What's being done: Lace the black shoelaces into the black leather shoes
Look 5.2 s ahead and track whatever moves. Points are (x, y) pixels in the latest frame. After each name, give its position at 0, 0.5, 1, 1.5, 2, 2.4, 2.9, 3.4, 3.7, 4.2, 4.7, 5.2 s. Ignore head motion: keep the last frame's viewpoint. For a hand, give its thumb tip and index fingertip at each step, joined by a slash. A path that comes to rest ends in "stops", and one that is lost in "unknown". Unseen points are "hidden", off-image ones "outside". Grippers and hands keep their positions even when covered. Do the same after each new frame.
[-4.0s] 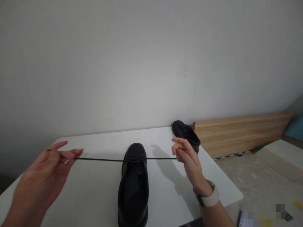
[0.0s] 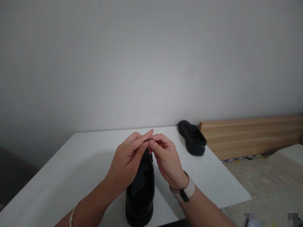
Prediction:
black shoelace: (148, 146) (141, 159) (141, 158) (142, 159) (142, 159) (141, 155) (142, 156) (146, 160) (146, 162) (144, 161) (143, 156) (145, 162)
left hand: (147, 142)/(155, 130) (115, 145)/(119, 145) (126, 165)/(129, 165) (131, 167)/(135, 165) (132, 172)/(139, 175) (136, 148)/(138, 152) (149, 155)/(146, 165) (145, 156)/(143, 160) (144, 163)/(144, 166) (135, 167)/(138, 169) (145, 154)/(147, 157) (139, 164)/(141, 165)
right hand: (147, 142)/(148, 141) (175, 140)/(173, 142) (155, 164)/(152, 167) (154, 165)/(147, 165) (152, 169)/(146, 174) (150, 143)/(147, 146) (142, 149)/(140, 150) (149, 155)/(150, 159) (150, 164)/(146, 164) (151, 157)/(153, 162) (143, 161)/(143, 162) (154, 156)/(155, 156)

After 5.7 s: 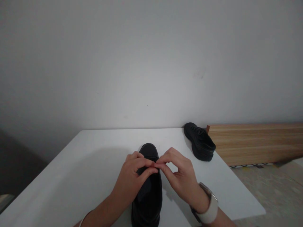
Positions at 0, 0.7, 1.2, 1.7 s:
left hand: (155, 168)/(156, 170) (158, 171)/(157, 176) (151, 163)/(156, 166) (148, 170)/(155, 173)
right hand: (158, 164)/(156, 169) (157, 157)/(158, 160) (163, 162)/(164, 167) (162, 164)/(155, 169)

